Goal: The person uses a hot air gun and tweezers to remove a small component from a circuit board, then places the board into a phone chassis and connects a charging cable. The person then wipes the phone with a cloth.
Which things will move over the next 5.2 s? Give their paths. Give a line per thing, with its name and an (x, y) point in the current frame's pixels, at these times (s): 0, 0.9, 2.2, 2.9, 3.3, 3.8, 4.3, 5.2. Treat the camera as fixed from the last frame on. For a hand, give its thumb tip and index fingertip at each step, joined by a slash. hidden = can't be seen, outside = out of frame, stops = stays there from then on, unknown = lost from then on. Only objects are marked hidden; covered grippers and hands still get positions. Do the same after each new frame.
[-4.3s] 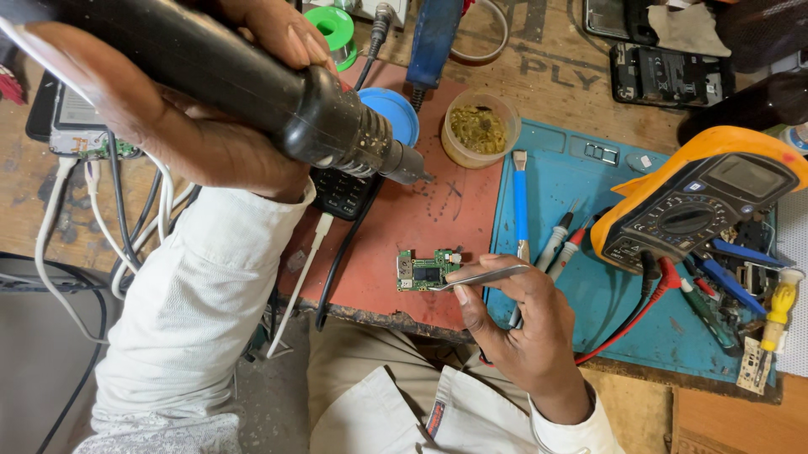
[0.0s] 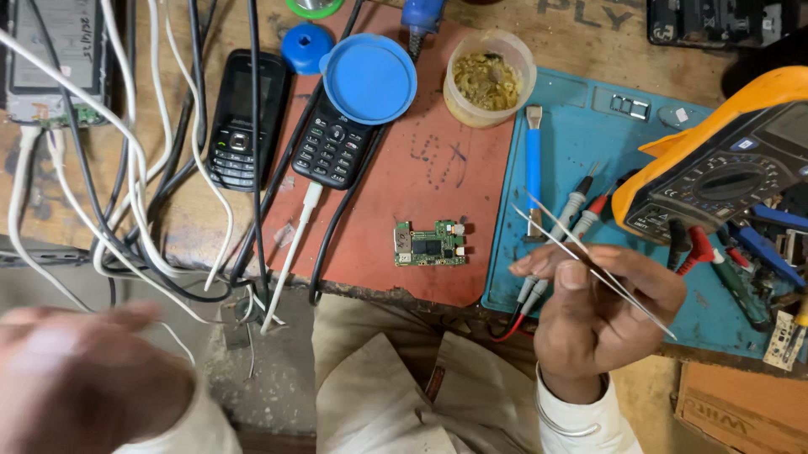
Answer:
curved metal tweezers: (593, 267) (517, 322) (498, 322) (539, 329) (525, 329) (522, 327) (535, 333) (547, 289)
small green circuit board: (429, 245) (435, 248) (430, 243) (435, 245) (434, 246) (432, 246) (433, 247) (430, 327)
right hand: (566, 267)/(599, 248) (497, 309)/(517, 291) (465, 307)/(490, 293) (518, 319)/(547, 301) (508, 306)/(530, 298) (490, 303)/(518, 294) (514, 306)/(543, 294) (443, 359)/(529, 289)

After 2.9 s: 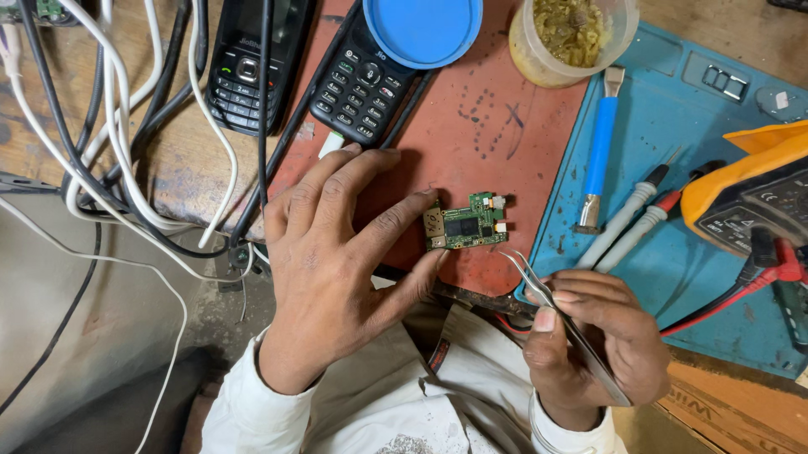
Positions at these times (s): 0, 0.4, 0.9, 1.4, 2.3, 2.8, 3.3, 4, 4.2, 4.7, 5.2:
curved metal tweezers: (568, 328) (552, 325) (550, 323) (564, 332) (613, 306) (417, 243) (410, 245) (471, 177) stops
small green circuit board: (465, 223) (463, 224) (461, 224) (462, 224) (458, 324) (313, 278) (296, 273) (395, 274) (421, 276) (404, 250) (455, 227)
left hand: (437, 253)/(429, 194) (435, 256)/(426, 195) (436, 256)/(425, 198) (435, 256)/(424, 199) (413, 349)/(386, 268) (294, 297)/(243, 235) (300, 289)/(233, 235) (384, 302)/(332, 231) (405, 307)/(360, 235) (393, 277)/(352, 203) (437, 260)/(407, 184)
right hand: (546, 314)/(577, 296) (534, 297)/(560, 292) (516, 292)/(549, 287) (544, 300)/(576, 289) (468, 356)/(591, 299) (342, 316)/(415, 250) (338, 316)/(398, 240) (473, 301)/(504, 228) (479, 325)/(503, 236) (511, 274)/(547, 240) (517, 293)/(538, 254)

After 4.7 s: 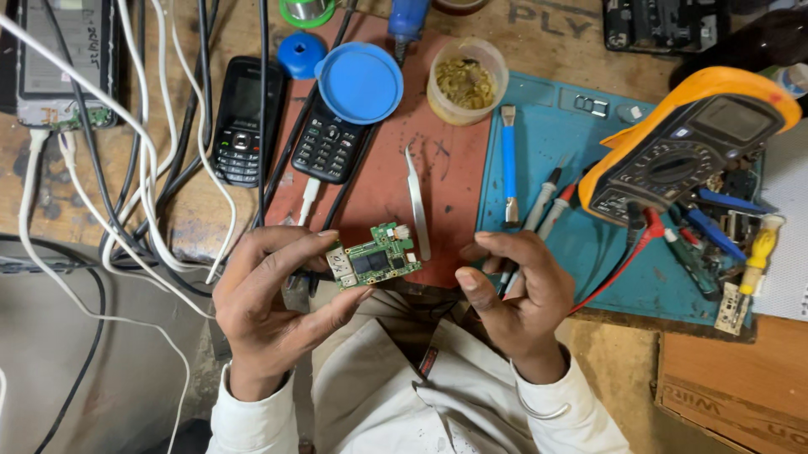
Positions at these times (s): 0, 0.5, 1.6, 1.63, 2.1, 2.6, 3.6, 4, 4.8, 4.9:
small green circuit board: (374, 259) (415, 232) (465, 276) (469, 279) (489, 270) (476, 268) (446, 242) (424, 211) stops
open smartphone chassis with battery: (66, 53) (66, 53) (66, 53) (66, 53) (66, 53) (76, 33) (36, 193) (202, 274) (270, 208) (266, 215)
white charging cable: (95, 214) (95, 214) (95, 214) (95, 214) (95, 214) (95, 214) (126, 424) outside (425, 312) (426, 321)
left hand: (369, 284)/(328, 227) (403, 266)/(369, 207) (443, 304)/(425, 240) (447, 306)/(430, 241) (239, 220)/(186, 185) (133, 82)/(10, 39) (91, 225)/(58, 195) (216, 327)/(189, 247) (385, 301)/(305, 223) (384, 303)/(306, 222)
right hand: (465, 270)/(487, 238) (471, 283)/(482, 250) (476, 312)/(511, 234) (478, 315)/(512, 235) (487, 298)/(520, 238) (475, 295)/(508, 237) (435, 268)/(469, 220) (415, 228)/(455, 165) (415, 315)/(428, 281) (414, 317)/(427, 283)

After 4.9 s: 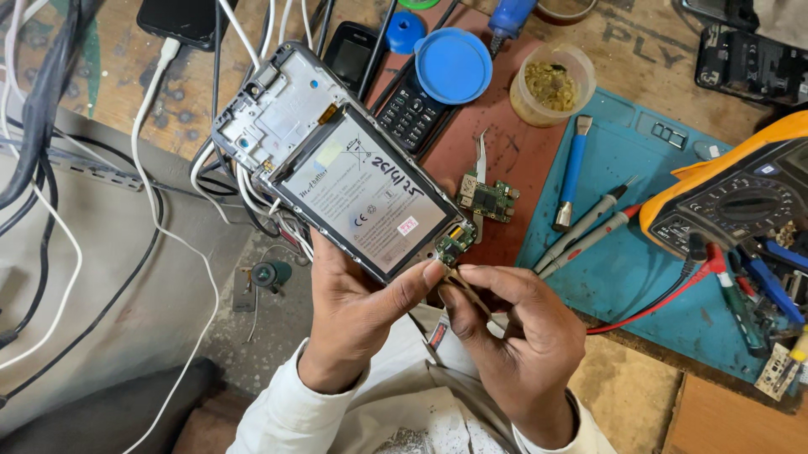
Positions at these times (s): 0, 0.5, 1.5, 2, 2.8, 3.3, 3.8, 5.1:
small green circuit board: (487, 198) (487, 198) (487, 198) (499, 217) (561, 144) (518, 127) (509, 126) (599, 110)
open smartphone chassis with battery: (343, 168) (327, 171) (396, 236) (416, 207) (404, 208) (469, 216) (474, 213) (478, 227)
white charging cable: (470, 295) (453, 283) hidden hidden hidden hidden hidden hidden
left hand: (433, 271)/(377, 183) (428, 269)/(364, 177) (397, 266)/(399, 214) (413, 226)/(416, 186) (396, 225)/(400, 198) (462, 225)/(470, 187) (467, 227)/(472, 197) (472, 240)/(480, 208)
right hand: (452, 296)/(473, 266) (446, 288)/(465, 254) (496, 237)/(553, 152) (507, 240)/(511, 188) (548, 173)/(577, 141) (533, 138)/(548, 99) (521, 138)/(534, 101) (570, 129)/(597, 87)

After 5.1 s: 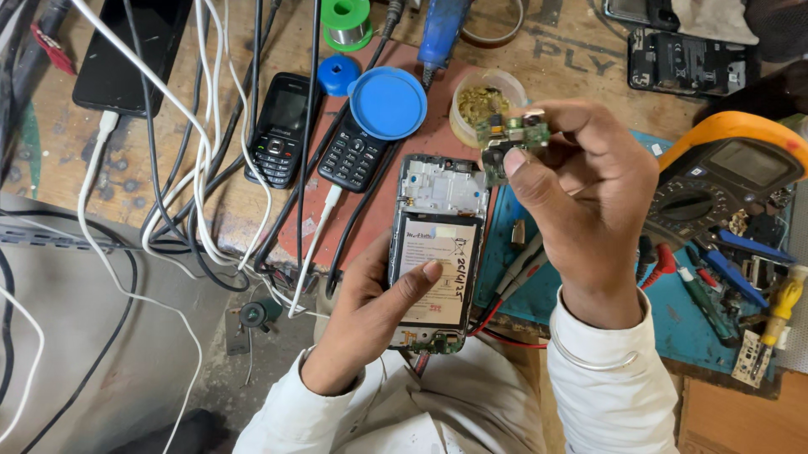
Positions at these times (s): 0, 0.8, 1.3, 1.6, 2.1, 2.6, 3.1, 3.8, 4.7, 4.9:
small green circuit board: (513, 141) (440, 180) (436, 185) (434, 189) (431, 197) (438, 202) (433, 213) (434, 214) (429, 223) (436, 224)
open smartphone chassis with battery: (436, 255) (439, 255) (434, 257) (430, 258) (427, 266) (435, 268) (430, 278) (431, 279) stops
left hand: (433, 267)/(441, 233) (433, 269)/(438, 224) (429, 270)/(435, 228) (428, 274)/(433, 232) (426, 281)/(429, 237) (416, 272)/(434, 244) (391, 245)/(423, 261) (395, 248)/(426, 259) (394, 245)/(425, 264) (401, 248)/(425, 267)
right hand: (502, 154)/(520, 112) (455, 186)/(468, 158) (450, 187)/(461, 155) (453, 191)/(454, 167) (447, 194)/(446, 171) (436, 206)/(447, 174) (427, 221)/(428, 182) (425, 223)/(425, 193) (427, 219)/(419, 196) (424, 220)/(418, 192)

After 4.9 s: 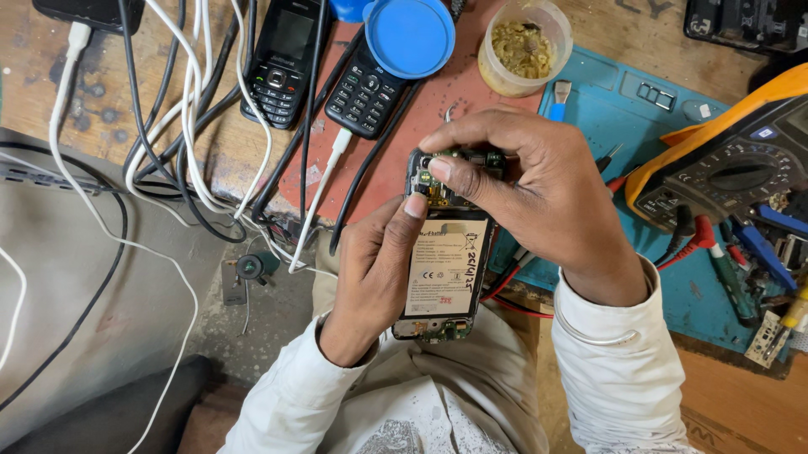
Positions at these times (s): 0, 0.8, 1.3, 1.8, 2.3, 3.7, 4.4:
small green circuit board: (454, 180) (418, 166) (416, 165) (418, 168) (401, 165) (407, 158) (405, 155)
open smartphone chassis with battery: (446, 246) (420, 237) (419, 229) (421, 232) (410, 228) (417, 214) (418, 211)
left hand: (413, 205)/(436, 227) (390, 186)/(420, 193) (390, 185)/(418, 188) (400, 185)/(427, 182) (390, 178)/(394, 164) (399, 169)/(398, 150) (397, 165)/(398, 154)
right hand: (441, 174)/(436, 142) (462, 167)/(454, 124) (470, 160)/(454, 136) (467, 170)/(457, 138) (454, 195)/(438, 127) (455, 173)/(450, 114) (459, 174)/(450, 113)

